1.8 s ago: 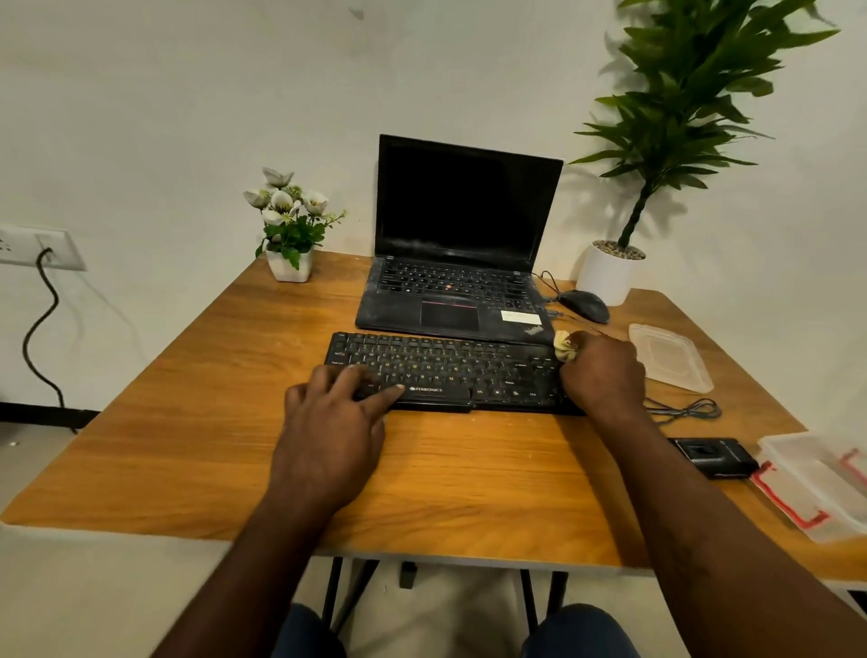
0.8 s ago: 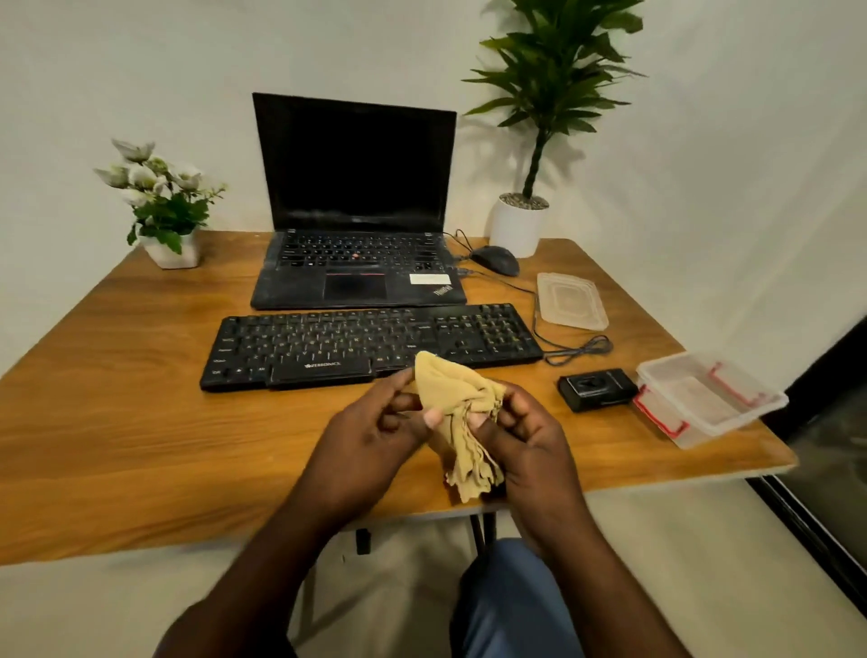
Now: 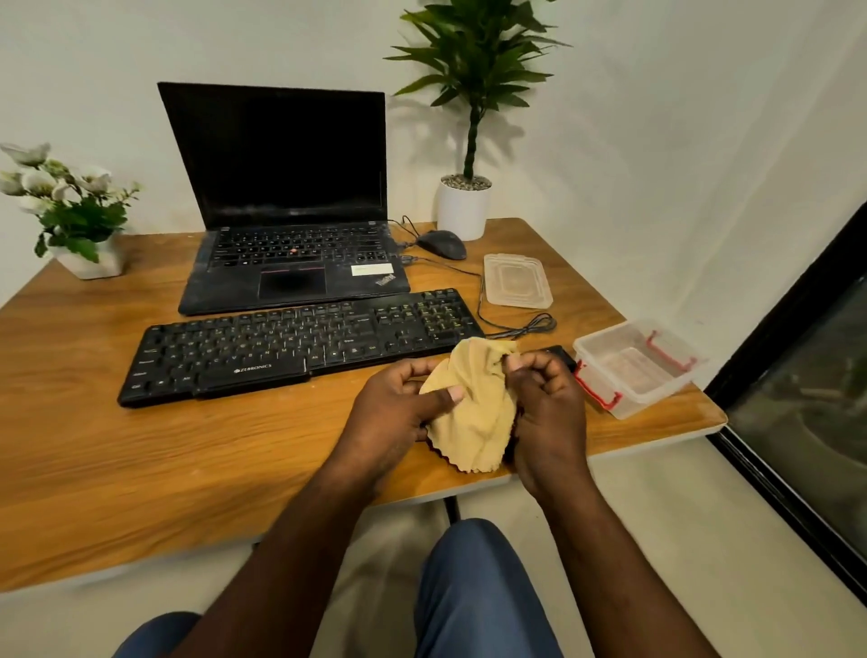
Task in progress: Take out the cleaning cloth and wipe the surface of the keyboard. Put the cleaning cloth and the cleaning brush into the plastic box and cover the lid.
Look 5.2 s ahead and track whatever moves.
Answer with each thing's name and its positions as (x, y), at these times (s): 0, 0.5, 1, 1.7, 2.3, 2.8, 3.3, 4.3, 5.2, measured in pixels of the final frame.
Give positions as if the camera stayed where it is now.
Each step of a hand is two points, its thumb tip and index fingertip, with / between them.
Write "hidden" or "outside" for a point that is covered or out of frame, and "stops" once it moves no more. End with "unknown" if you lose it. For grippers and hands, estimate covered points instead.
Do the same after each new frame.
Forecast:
yellow cleaning cloth: (471, 404) (467, 421) (570, 403) (654, 362) (638, 379) (652, 368) (594, 349) (547, 359) (547, 359)
black external keyboard: (309, 346) (309, 346) (309, 346) (309, 346) (309, 346) (309, 346) (309, 346) (309, 346) (317, 328)
left hand: (459, 389)/(451, 369) (469, 407)/(464, 368) (545, 400)/(526, 364) (620, 348)/(612, 318) (608, 344)/(604, 316) (619, 334)/(613, 302) (547, 326)/(539, 294) (464, 346)/(452, 327) (225, 376)/(223, 379)
right hand: (506, 366)/(510, 365) (490, 374)/(499, 358) (594, 367)/(610, 330) (666, 327)/(672, 304) (656, 359)/(658, 340) (689, 343)/(673, 320) (632, 316)/(629, 296) (486, 330)/(487, 317) (387, 366)/(401, 344)

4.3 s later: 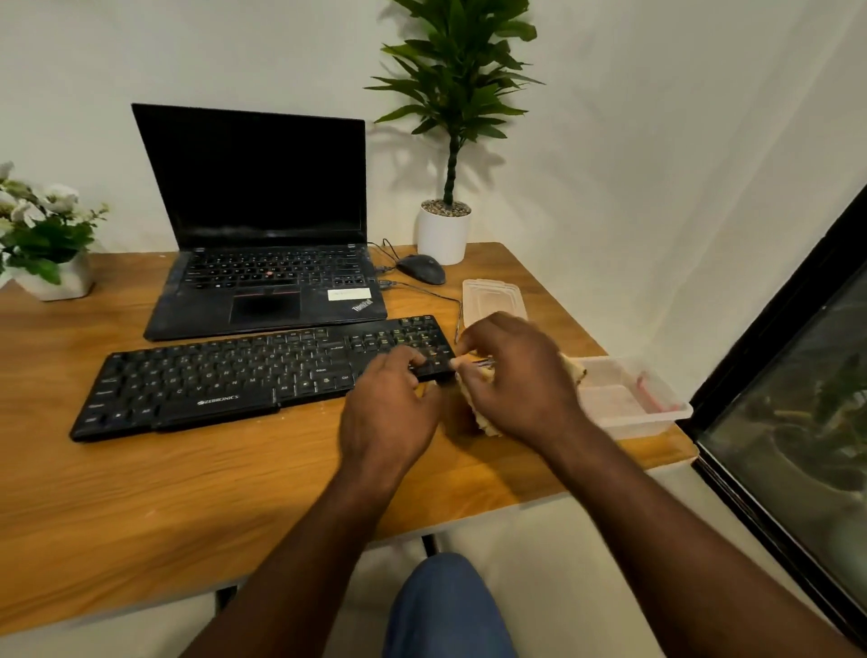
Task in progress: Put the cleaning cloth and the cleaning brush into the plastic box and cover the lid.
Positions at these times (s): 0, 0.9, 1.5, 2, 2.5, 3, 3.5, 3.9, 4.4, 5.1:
yellow cleaning cloth: (522, 387) (522, 387) (522, 387) (522, 387) (522, 387) (522, 387) (523, 388) (584, 339) (639, 393) (630, 405)
black external keyboard: (275, 373) (290, 356) (286, 356) (270, 358) (260, 359) (252, 359) stops
left hand: (435, 378)/(424, 359) (184, 410)/(182, 413) (183, 411)/(180, 415) (185, 412)/(179, 415) (209, 414)/(204, 415) (469, 379)/(436, 374) (479, 375)/(461, 352) (525, 350)/(523, 333) (606, 377)/(596, 332) (596, 389)/(584, 367)
right hand: (456, 364)/(458, 351) (357, 398)/(373, 374) (372, 371)/(422, 325) (354, 379)/(406, 326) (361, 384)/(390, 335) (551, 339)/(587, 347) (565, 354)/(572, 345) (635, 319)/(660, 315) (673, 374)/(684, 346) (642, 378)/(655, 370)

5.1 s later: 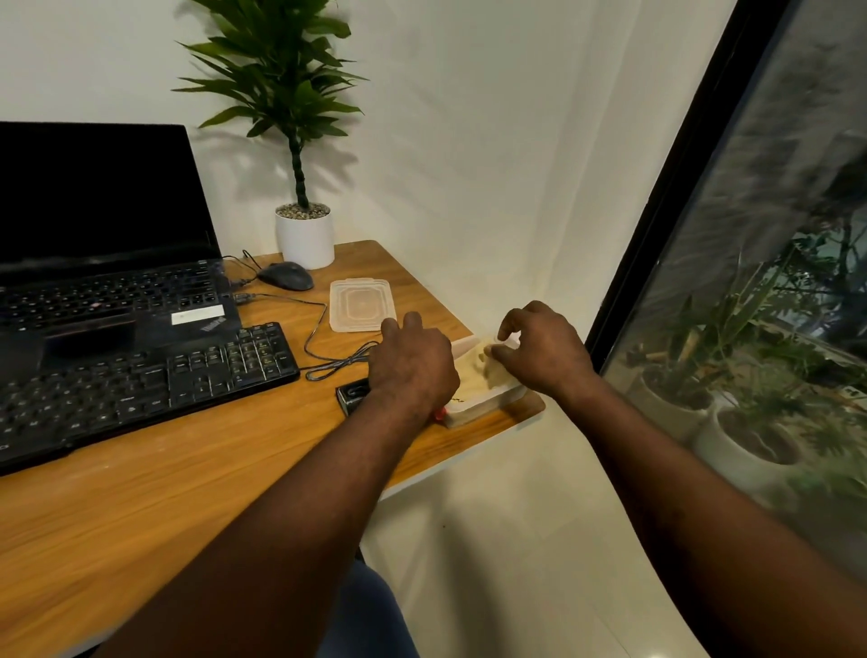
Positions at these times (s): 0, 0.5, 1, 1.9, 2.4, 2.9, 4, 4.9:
yellow cleaning cloth: (477, 376) (475, 380) (474, 383) (394, 402) stops
black cleaning brush: (354, 396) (354, 396) (354, 396) (354, 396) (308, 388) (379, 388) (357, 384) (357, 384)
clear plastic box with red latches: (481, 383) (481, 383) (481, 383) (481, 383) (443, 389) (407, 403) (386, 400) (369, 384)
clear plastic lid: (362, 304) (362, 304) (362, 304) (362, 304) (362, 304) (362, 304) (362, 304) (379, 281)
left hand: (448, 367)/(438, 348) (439, 391)/(431, 355) (443, 389)/(433, 354) (390, 421)/(356, 344) (332, 404)/(313, 389) (395, 401)/(373, 351) (376, 448)/(331, 342) (367, 424)/(284, 322)
right hand: (491, 349)/(500, 340) (490, 366)/(499, 342) (485, 363)/(501, 336) (478, 339)/(493, 333) (459, 371)/(474, 355) (460, 351)/(459, 338) (400, 312)/(410, 311) (440, 286)/(435, 283)

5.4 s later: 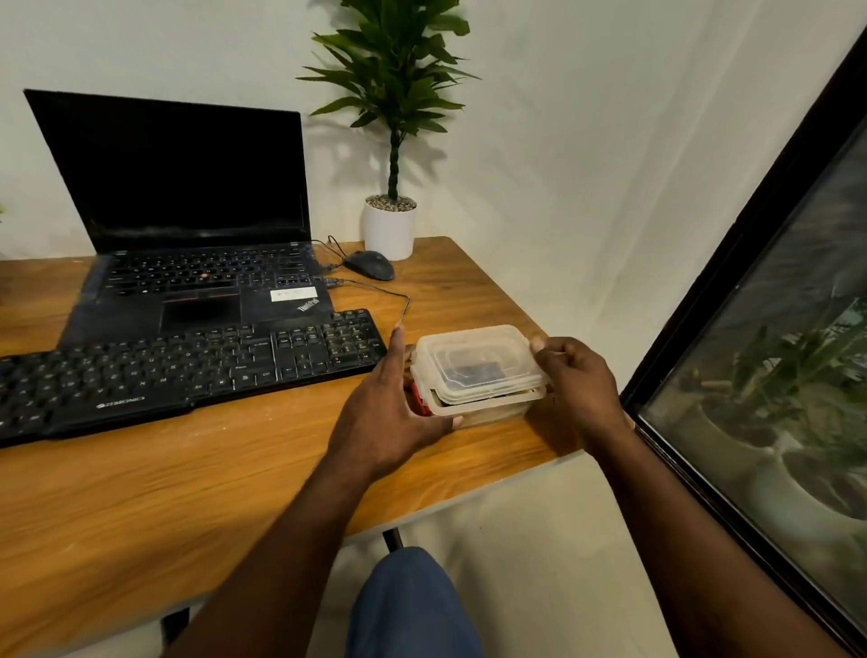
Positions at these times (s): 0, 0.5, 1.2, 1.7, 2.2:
left hand: (465, 422)/(396, 316) (465, 424)/(409, 329) (470, 412)/(422, 343) (471, 411)/(419, 339) (471, 409)/(424, 336)
right hand: (539, 337)/(535, 349) (538, 360)/(539, 358) (541, 361)/(536, 344) (539, 366)/(533, 348) (527, 381)/(546, 344)

